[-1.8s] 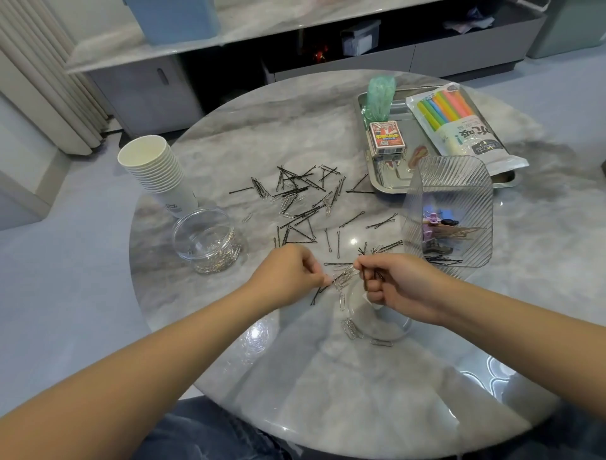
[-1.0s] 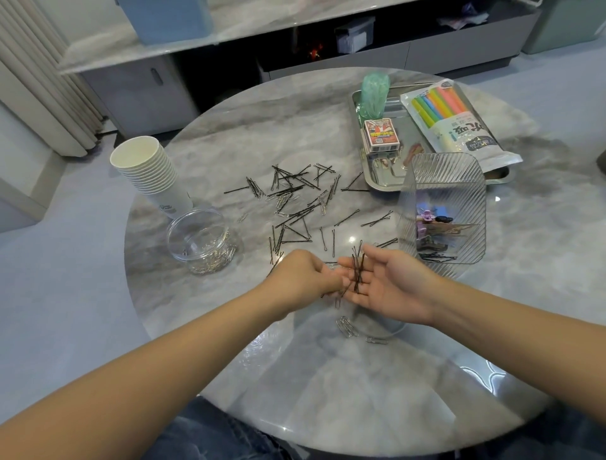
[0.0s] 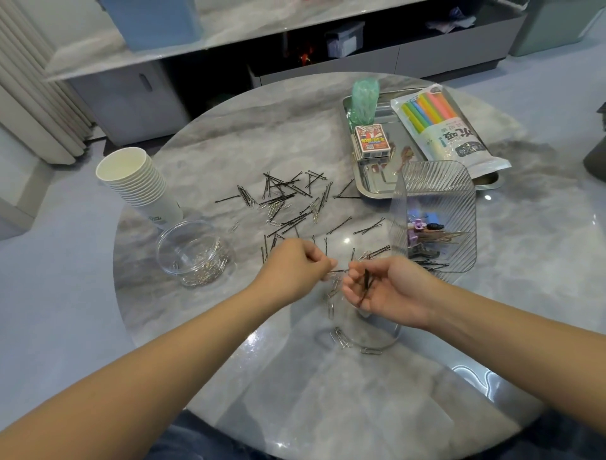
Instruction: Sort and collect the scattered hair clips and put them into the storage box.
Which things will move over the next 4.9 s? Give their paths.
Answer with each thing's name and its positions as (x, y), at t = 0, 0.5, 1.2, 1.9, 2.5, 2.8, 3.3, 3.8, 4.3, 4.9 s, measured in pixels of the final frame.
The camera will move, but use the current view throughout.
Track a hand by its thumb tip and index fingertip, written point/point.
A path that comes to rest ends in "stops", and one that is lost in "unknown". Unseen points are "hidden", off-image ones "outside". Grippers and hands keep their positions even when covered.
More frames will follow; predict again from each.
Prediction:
bunch of black bobby pins: (365, 283) (367, 277) (366, 273) (369, 276) (385, 281) (402, 291) (405, 290) (392, 283) (380, 284) (386, 287)
clear ribbed plastic storage box: (434, 219) (434, 219) (434, 219) (443, 212) stops
left hand: (333, 261)/(328, 271) (306, 266)/(306, 269) (333, 248)/(314, 242) (323, 252)/(315, 261) (362, 253)/(353, 265) (375, 249)/(374, 249) (368, 244)/(361, 243) (360, 238)/(365, 244) (366, 262)/(370, 268) (352, 256)/(344, 260)
right hand: (352, 266)/(347, 266) (363, 252)/(348, 259) (361, 246)/(348, 255) (364, 250)/(352, 259) (384, 250)/(364, 259) (402, 261)/(385, 271) (405, 258)/(387, 269) (394, 252)/(377, 263) (382, 254)/(356, 264) (372, 268)/(371, 264)

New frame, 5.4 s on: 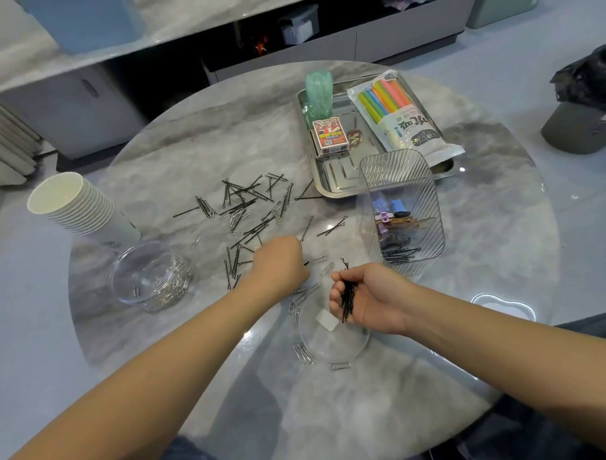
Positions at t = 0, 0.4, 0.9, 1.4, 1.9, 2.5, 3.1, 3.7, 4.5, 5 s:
bunch of black bobby pins: (347, 296) (341, 283) (340, 287) (351, 282) (348, 271) (349, 285) (378, 270) (397, 254) hidden hidden
bunch of black bobby pins: hidden hidden hidden hidden hidden hidden hidden hidden (336, 227) (316, 235)
left hand: (296, 261)/(291, 263) (303, 249)/(303, 252) (330, 264)/(327, 265) (306, 265)/(301, 274) (340, 269)/(328, 269) (353, 320)/(351, 235) (373, 301)/(365, 213) (357, 258)/(356, 237) (323, 227)/(326, 228) (302, 241)/(301, 231)
right hand: (336, 278)/(333, 277) (335, 255)/(322, 266) (336, 250)/(322, 270) (340, 266)/(338, 270) (334, 249)/(329, 258) (334, 255)/(327, 263) (359, 251)/(350, 259) (405, 239)/(391, 235) (343, 226)/(338, 221) (335, 240)/(332, 230)

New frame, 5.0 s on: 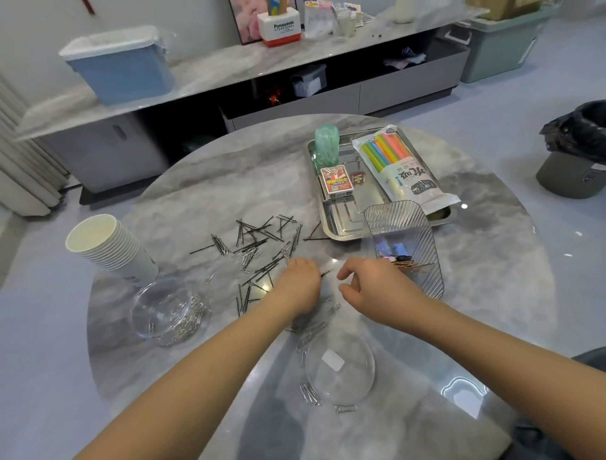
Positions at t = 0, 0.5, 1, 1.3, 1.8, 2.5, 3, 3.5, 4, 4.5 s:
bunch of black bobby pins: (323, 274) (320, 275) (330, 277) (335, 285) (332, 272) (340, 281) (337, 288) (336, 286) (337, 283) (333, 290)
left hand: (309, 280)/(308, 270) (319, 267)/(321, 275) (329, 282)/(327, 281) (323, 271)/(317, 265) (312, 235)/(308, 226) (295, 267)/(298, 271) (315, 261)/(314, 270) (296, 239)/(290, 239) (318, 249)/(315, 257) (316, 273)/(316, 276)
right hand: (341, 282)/(338, 272) (332, 268)/(302, 291) (325, 273)/(306, 281) (331, 276)/(317, 288) (334, 272)/(320, 277) (338, 280)/(321, 282) (332, 277)/(319, 275) (331, 277)/(319, 279) (331, 271)/(318, 272) (331, 276)/(312, 280)

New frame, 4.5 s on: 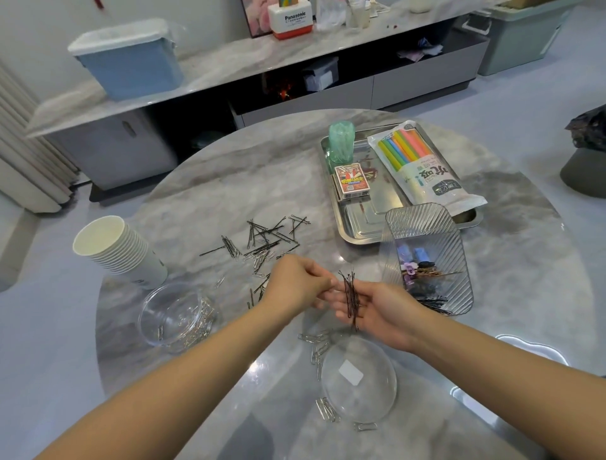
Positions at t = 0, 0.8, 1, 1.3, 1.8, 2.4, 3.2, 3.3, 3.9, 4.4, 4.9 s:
bunch of black bobby pins: (351, 298) (350, 307) (355, 303) (352, 303) (350, 305) (350, 306) (358, 288) (358, 289) (357, 294) (358, 295) (364, 296)
handful of loose black bobby pins: hidden (269, 235) (269, 235) (269, 235) (269, 235) (269, 235) (278, 229) (280, 227) (279, 256) (311, 278) (321, 290)
left hand: (333, 280)/(334, 283) (342, 278)/(354, 267) (360, 324)/(355, 258) (359, 342)/(355, 260) (365, 348)/(361, 262) (356, 332)/(355, 253) (296, 221)/(282, 207) (309, 219)/(294, 208) (286, 237)/(272, 222) (316, 279)/(320, 253) (322, 307)/(323, 275)
right hand: (349, 283)/(329, 287) (341, 282)/(324, 288) (342, 283)/(339, 287) (341, 281)/(331, 286) (336, 289)/(330, 289) (337, 282)/(329, 287) (349, 272)/(338, 276) (348, 272)/(337, 277) (348, 278)/(337, 282) (348, 278)/(339, 283) (355, 280)/(344, 284)

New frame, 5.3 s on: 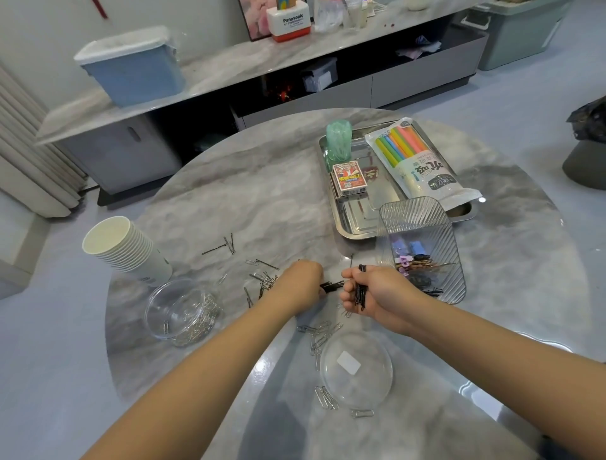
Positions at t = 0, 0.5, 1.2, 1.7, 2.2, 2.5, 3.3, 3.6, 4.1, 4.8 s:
bunch of black bobby pins: (361, 287) (357, 288) (353, 306) (352, 308) (349, 305) (347, 311) (347, 304) (349, 304) (377, 305) (417, 296)
handful of loose black bobby pins: (329, 286) (322, 290) (326, 318) hidden hidden hidden hidden hidden hidden hidden
left hand: (319, 286)/(313, 283) (326, 286)/(316, 291) (346, 313)/(332, 307) (338, 311)/(329, 296) (339, 299)/(341, 294) (329, 289)/(332, 276) (359, 336)/(349, 266) (364, 346)/(354, 270) (387, 338)/(370, 252) (373, 305)/(373, 279)
right hand: (353, 271)/(342, 275) (344, 266)/(333, 274) (336, 287)/(328, 297) (349, 287)/(340, 296) (338, 285)/(319, 293) (334, 292)/(326, 298) (333, 295)/(326, 295) (337, 308)/(330, 303) (360, 297)/(343, 294) (424, 282)/(401, 277)

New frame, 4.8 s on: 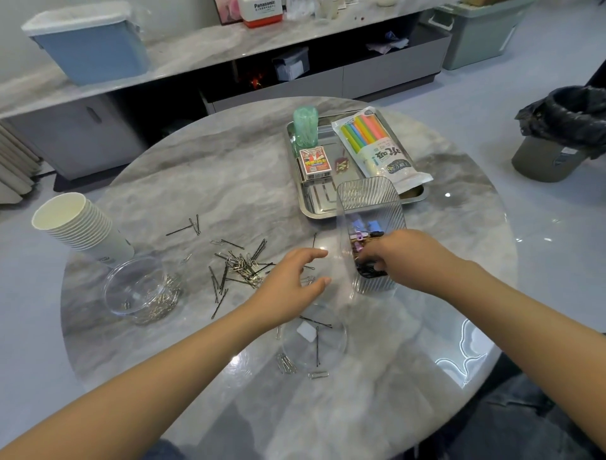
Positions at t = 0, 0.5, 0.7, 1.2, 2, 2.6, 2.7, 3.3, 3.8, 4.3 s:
small bunch of black bobby pins: hidden hidden hidden (309, 346) (314, 281) (323, 274) (323, 274) (311, 270) (316, 278) (316, 270)
left hand: (329, 275)/(330, 252) (307, 316)/(316, 317) (302, 315)/(309, 302) (269, 313)/(276, 308) (283, 268)/(282, 270) (276, 258)/(279, 249) (269, 261)/(274, 251) (302, 263)/(300, 267) (265, 265)/(267, 262) (290, 247)/(291, 259)
right hand: (376, 254)/(357, 251) (324, 309)/(323, 300) (321, 312)/(320, 306) (323, 336)/(318, 335) (306, 272)/(296, 276) (310, 264)/(301, 268) (310, 264)/(302, 268) (302, 257)/(282, 260) (308, 262)/(299, 267) (309, 254)/(297, 259)

